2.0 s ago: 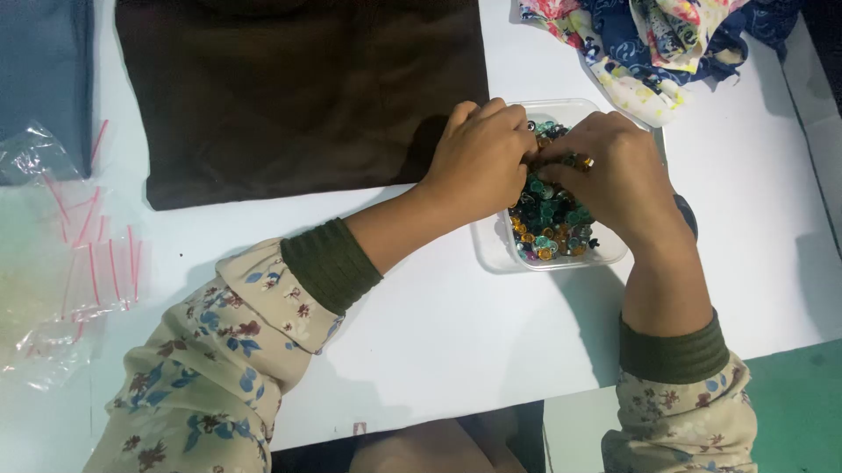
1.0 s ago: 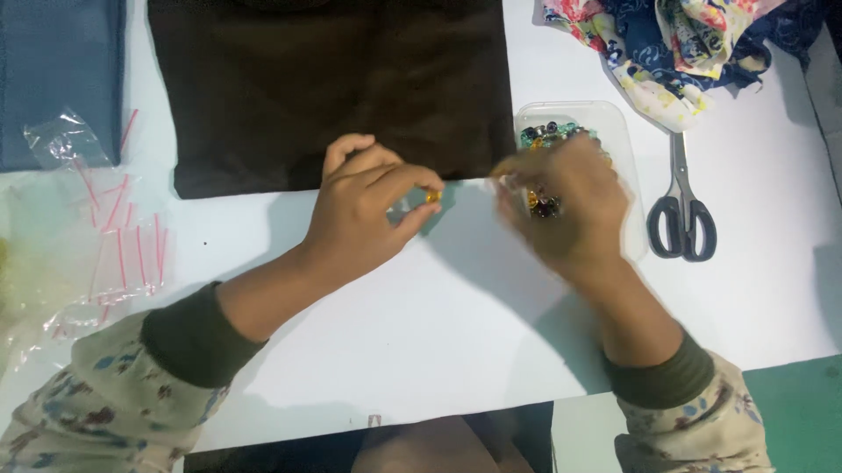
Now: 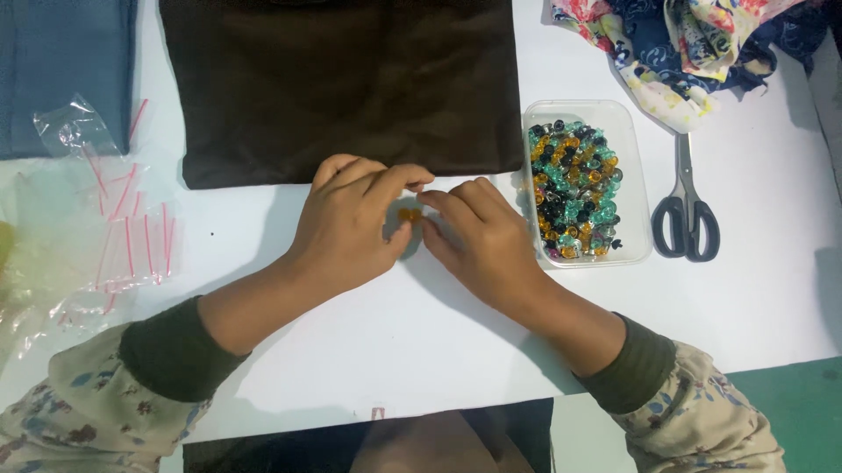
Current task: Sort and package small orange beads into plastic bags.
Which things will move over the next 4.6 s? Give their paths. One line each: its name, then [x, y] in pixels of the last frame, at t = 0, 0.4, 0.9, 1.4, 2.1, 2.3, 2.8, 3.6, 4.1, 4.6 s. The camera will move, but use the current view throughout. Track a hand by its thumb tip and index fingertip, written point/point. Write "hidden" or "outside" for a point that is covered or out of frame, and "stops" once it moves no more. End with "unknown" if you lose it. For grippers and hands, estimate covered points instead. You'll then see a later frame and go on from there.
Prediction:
small orange bead: hidden hidden hidden hidden hidden hidden [523, 135] [400, 230] [404, 229] hidden
small orange bead: hidden hidden hidden hidden hidden hidden [561, 125] [415, 228] [414, 226] hidden
left hand: [406, 223]/[423, 181] [492, 189]/[508, 164] [538, 146]/[549, 152] [536, 143]/[551, 156] [542, 140]/[579, 123] [555, 135]/[589, 109] [510, 133]/[519, 80] [386, 231]/[387, 183] [404, 248]/[401, 214] [513, 188]/[520, 186]
right hand: [427, 215]/[422, 200] [582, 128]/[570, 120] [583, 154]/[570, 137] [576, 163]/[568, 147] [583, 153]/[588, 142] [579, 142]/[589, 136] [562, 126]/[573, 125] [425, 228]/[421, 219] [426, 229]/[421, 218] [601, 128]/[605, 112]

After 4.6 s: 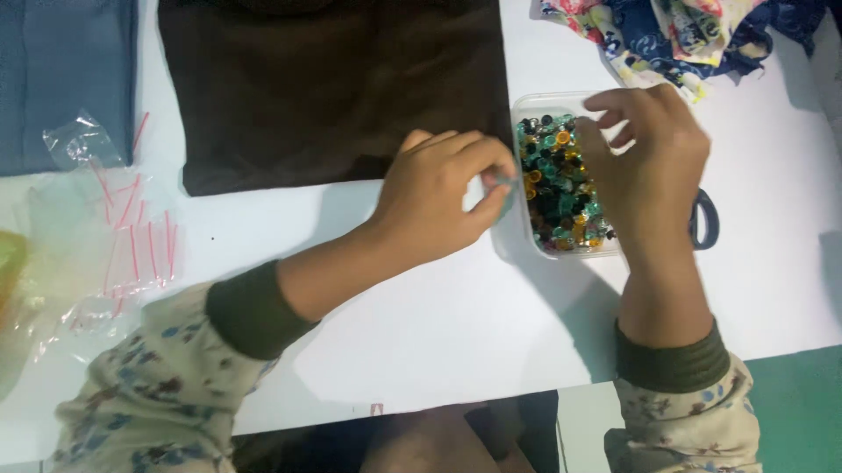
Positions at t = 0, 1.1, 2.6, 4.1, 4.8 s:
left hand: [498, 186]/[504, 183] [547, 125]/[553, 146] [388, 253]/[389, 237] [542, 173]/[551, 147] [430, 207]/[431, 201]
right hand: [587, 122]/[588, 105] [599, 169]/[592, 156] [420, 239]/[420, 232] [548, 196]/[568, 201] [453, 218]/[462, 207]

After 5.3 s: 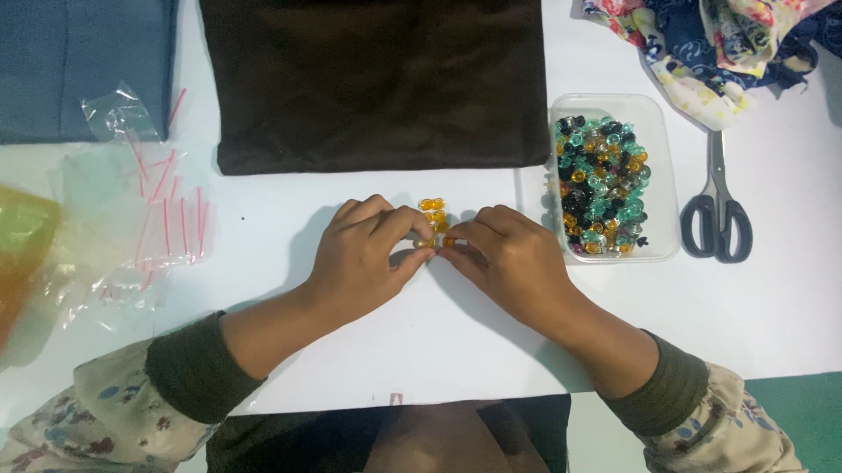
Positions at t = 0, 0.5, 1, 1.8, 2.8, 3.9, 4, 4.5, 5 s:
small clear zip bag: hidden hidden hidden [135, 250] [60, 215] [351, 202] [356, 208] [331, 215] [326, 223]
small orange bead: [447, 242] [421, 247] stops
left hand: [424, 245]/[427, 234] [385, 238]/[379, 233] [131, 254]/[123, 200] [123, 243]/[130, 243] [13, 222]/[0, 228] [352, 190]/[350, 185] [356, 199]/[347, 193] [351, 203]/[328, 217] [357, 227]/[326, 212]
right hand: [454, 244]/[453, 233] [439, 247]/[456, 228] [242, 320]/[240, 309] [162, 240]/[142, 240] [124, 255]/[94, 184] [359, 188]/[368, 187] [365, 186]/[372, 174] [335, 220]/[331, 219] [343, 215]/[333, 217]

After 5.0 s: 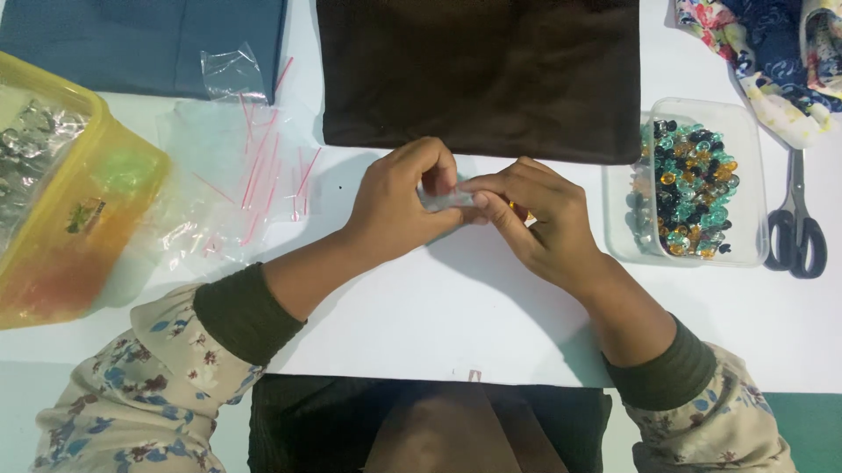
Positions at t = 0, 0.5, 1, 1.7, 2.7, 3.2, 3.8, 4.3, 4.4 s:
small clear zip bag: [449, 198] [450, 220] [465, 194] [461, 189] stops
small orange bead: [527, 192] [527, 192] [527, 192] hidden hidden [516, 165] hidden hidden hidden
left hand: [469, 206]/[449, 188] [475, 216]/[459, 191] [491, 224]/[470, 171] [489, 215]/[466, 159] stops
right hand: [474, 191]/[462, 193] [474, 209]/[470, 188] [533, 179]/[524, 165] [510, 192]/[510, 183] [529, 202]/[529, 190] [511, 172]/[520, 154] [521, 208]/[521, 192] [516, 213]/[517, 200] [518, 204]/[518, 195]

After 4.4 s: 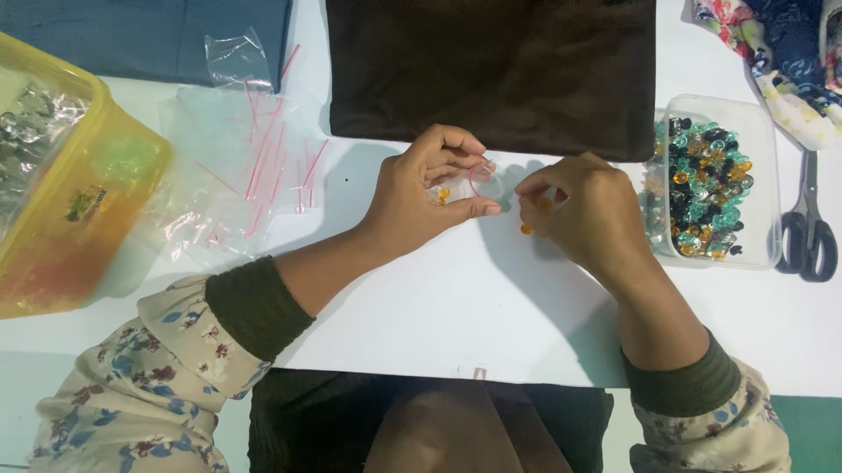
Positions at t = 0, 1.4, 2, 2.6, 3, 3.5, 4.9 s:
small orange bead: [529, 216] [529, 216] hidden hidden [530, 182] hidden hidden
right hand: [525, 202]/[525, 192] [532, 173]/[539, 162] [507, 188]/[498, 172] [522, 232]/[522, 218] [526, 191]/[527, 172] [504, 189]/[506, 173] [514, 193]/[518, 175]

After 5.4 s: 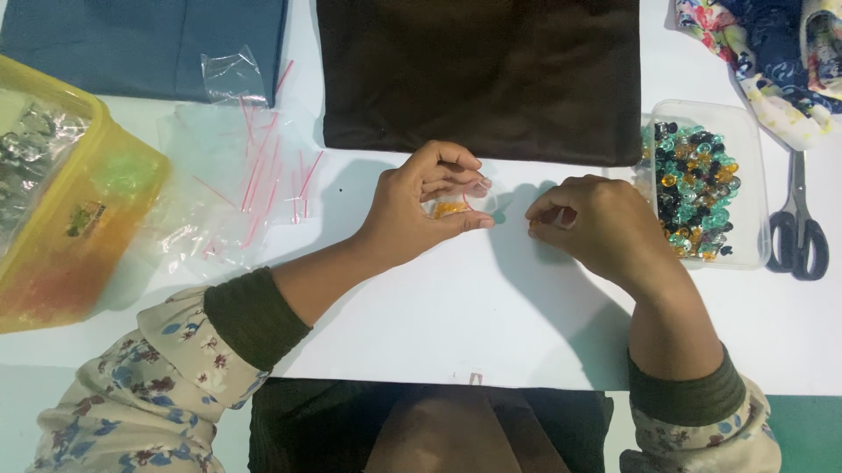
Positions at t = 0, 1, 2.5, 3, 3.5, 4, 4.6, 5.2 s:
small clear zip bag: [462, 198] [467, 200] [473, 204] [482, 205] [466, 206] [294, 258] outside [25, 229]
left hand: [490, 224]/[475, 170] [490, 222]/[475, 168] [492, 214]/[486, 172] [494, 227]/[503, 164] [486, 222]/[480, 212] [310, 268]/[306, 243] outside outside
right hand: [539, 230]/[537, 214] [527, 219]/[527, 198] [497, 203]/[492, 193] [495, 207]/[501, 198] [494, 190]/[502, 170] [299, 232]/[294, 199] outside [73, 233]/[23, 206]

